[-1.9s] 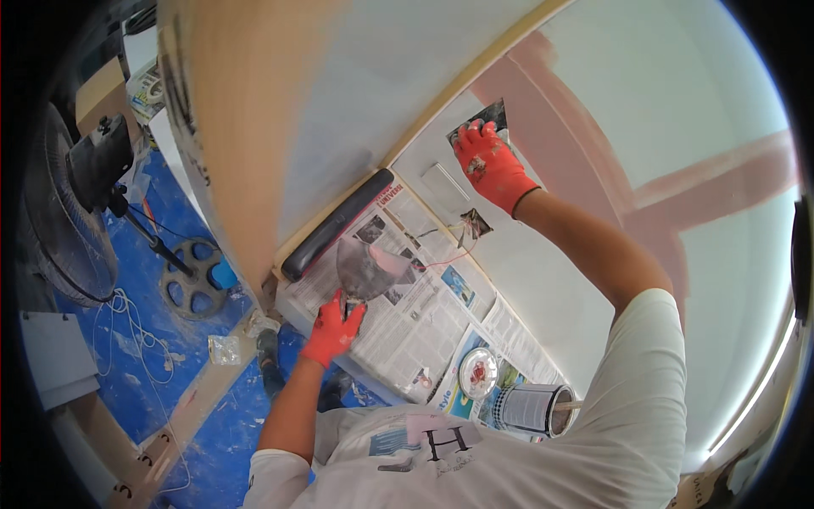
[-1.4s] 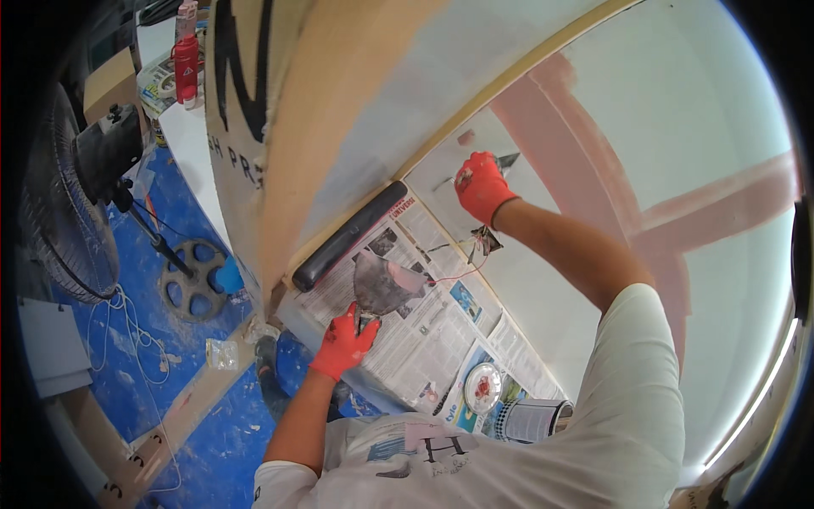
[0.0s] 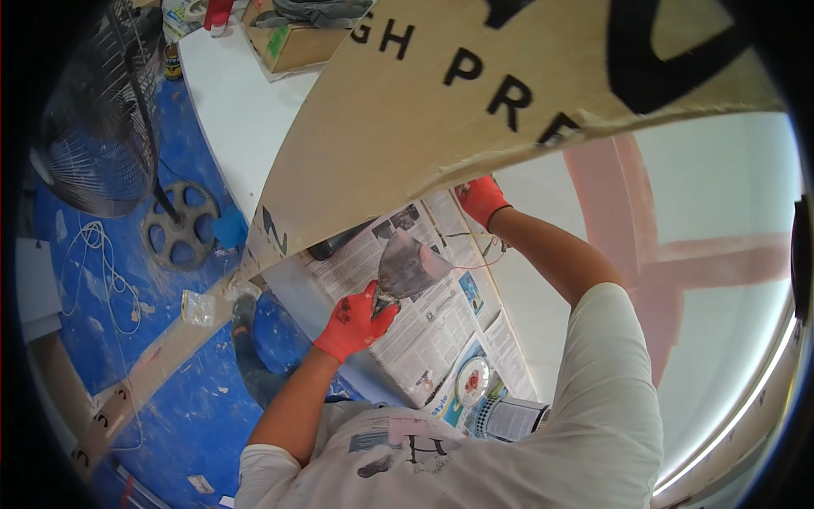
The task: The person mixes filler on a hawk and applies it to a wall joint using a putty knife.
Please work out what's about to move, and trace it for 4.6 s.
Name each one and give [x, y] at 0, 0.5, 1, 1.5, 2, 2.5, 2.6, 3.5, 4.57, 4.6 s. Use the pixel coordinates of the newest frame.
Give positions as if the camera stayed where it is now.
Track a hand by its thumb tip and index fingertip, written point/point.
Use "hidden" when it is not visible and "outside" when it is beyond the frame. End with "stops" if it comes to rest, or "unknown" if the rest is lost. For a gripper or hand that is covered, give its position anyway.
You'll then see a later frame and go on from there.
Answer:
rectangular metal scraper with pale grip: [463, 187] hidden hidden hidden hidden hidden hidden [492, 177] [507, 132] [505, 130]
left hand: [393, 314]/[372, 282] [398, 319]/[378, 289] [395, 319]/[377, 289] [392, 318]/[376, 287] [392, 313]/[372, 285] [394, 314]/[377, 289] [391, 316]/[381, 296] [387, 309]/[363, 282] stops
right hand: [465, 186]/[460, 169] [462, 177]/[454, 161] [440, 172]/[437, 156] [476, 184]/[466, 164] [462, 168]/[466, 160] [493, 184]/[482, 159] [496, 181]/[486, 157] [504, 157]/[495, 157] [499, 164]/[493, 146] [498, 162]/[492, 144]

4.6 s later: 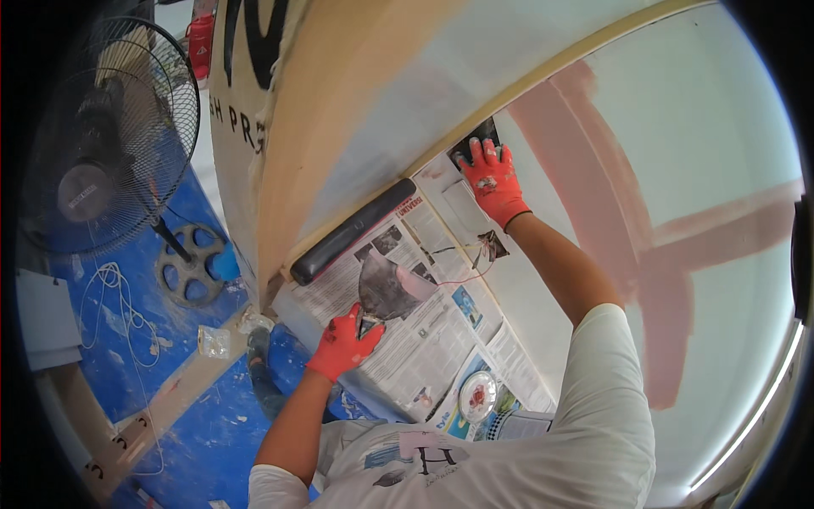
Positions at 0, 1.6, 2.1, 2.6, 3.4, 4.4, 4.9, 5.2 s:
rectangular metal scraper with pale grip: [474, 140] [460, 184] [446, 263] [466, 271] [436, 182] [443, 283] [442, 356] [514, 342]
wide putty knife with pink filler: [389, 290] [391, 288] [363, 309] [399, 284] [317, 274] [330, 260] [427, 264] [420, 240]
left hand: [380, 335]/[350, 307] [381, 330]/[367, 310] [314, 314]/[320, 341] [344, 290]/[360, 295] [268, 288]/[268, 284] [283, 276]/[296, 275] [362, 284]/[379, 259] [376, 289]/[390, 262]
right hand: [472, 173]/[465, 157] [457, 203]/[457, 184] [453, 297]/[457, 270] [467, 281]/[468, 268] [431, 173]/[425, 173] [437, 287]/[438, 275] [444, 383]/[449, 357] [507, 370]/[519, 345]

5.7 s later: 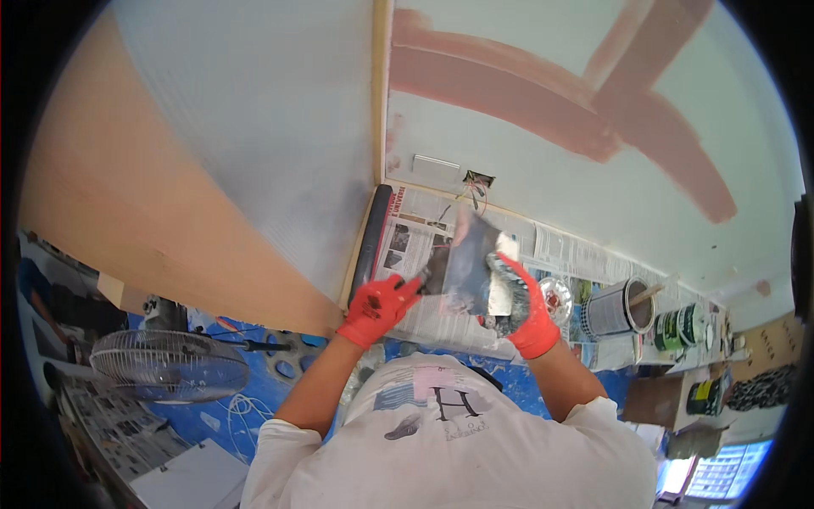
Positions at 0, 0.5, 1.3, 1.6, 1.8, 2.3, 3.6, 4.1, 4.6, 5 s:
rectangular metal scraper with pale grip: [481, 267] [468, 266] [483, 207] [481, 178] outside hidden outside outside hidden outside
wide putty knife with pink filler: [436, 270] [429, 276] [413, 176] [454, 257] [424, 218] [426, 214] [437, 222] [440, 225] [437, 222] [442, 228]
left hand: [408, 304]/[411, 281] [382, 298]/[403, 311] [396, 254]/[394, 221] [420, 293]/[427, 263] [413, 268]/[398, 241] [425, 267]/[398, 263] [427, 279]/[407, 260] [420, 281]/[427, 259] [429, 281]/[413, 271] [418, 281]/[422, 265]
right hand: [491, 289]/[489, 254] [494, 296]/[471, 277] [492, 206]/[480, 197] [505, 180]/[499, 150] outside unknown

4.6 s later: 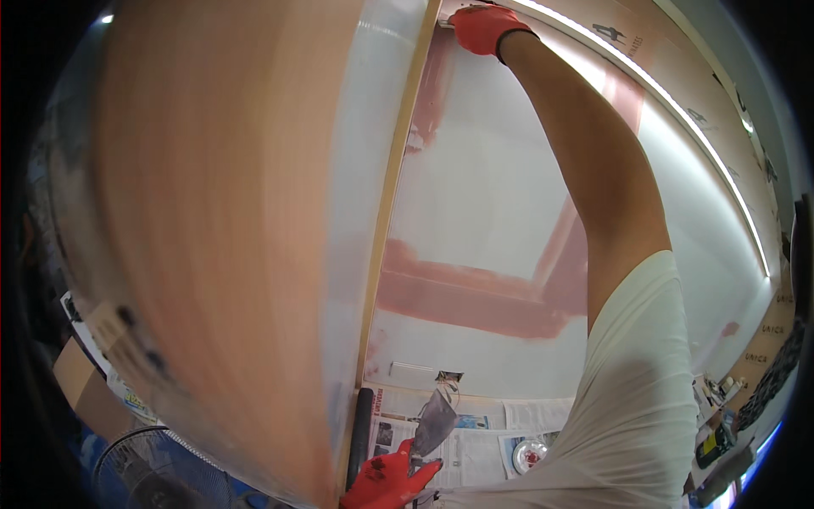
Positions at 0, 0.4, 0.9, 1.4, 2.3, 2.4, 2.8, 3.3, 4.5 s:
rectangular metal scraper with pale grip: [449, 22] [417, 126] [438, 201] [463, 39] [404, 197] [406, 214] [420, 258] [463, 36] [422, 253]
left hand: [434, 470]/[415, 464] [421, 471]/[421, 457] [416, 474]/[425, 456] [430, 466]/[415, 456] [423, 479]/[419, 455] [438, 480]/[407, 450] [435, 482]/[404, 446] [431, 468]/[419, 453] [422, 455]/[393, 434]
right hand: [479, 33]/[478, 28] [442, 125]/[438, 117] [426, 226]/[406, 205] [484, 56]/[471, 42] [425, 224]/[417, 212] [426, 246]/[413, 233] [407, 285]/[393, 273] [479, 55]/[473, 46] [417, 277]/[404, 261]

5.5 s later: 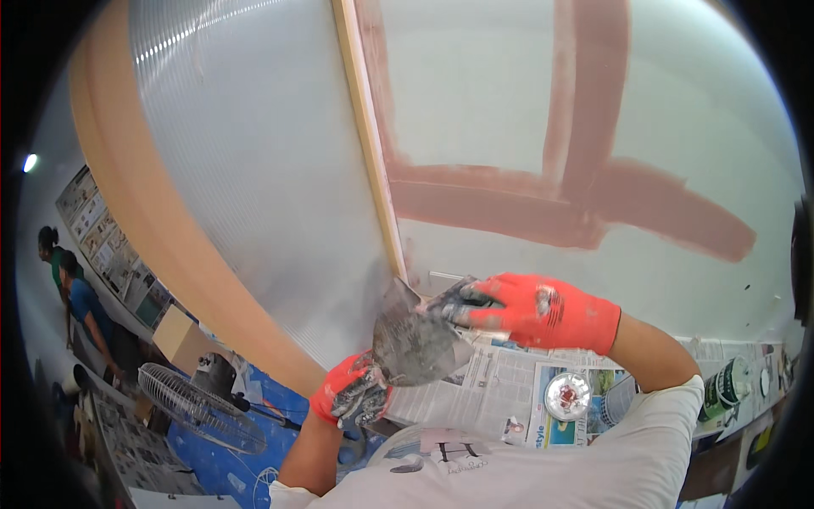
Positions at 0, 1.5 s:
rectangular metal scraper with pale grip: [453, 303] outside
wide putty knife with pink filler: [412, 342] [396, 299]
left hand: [356, 369]/[387, 366] [387, 355]/[377, 328]
right hand: [497, 337]/[460, 318] outside

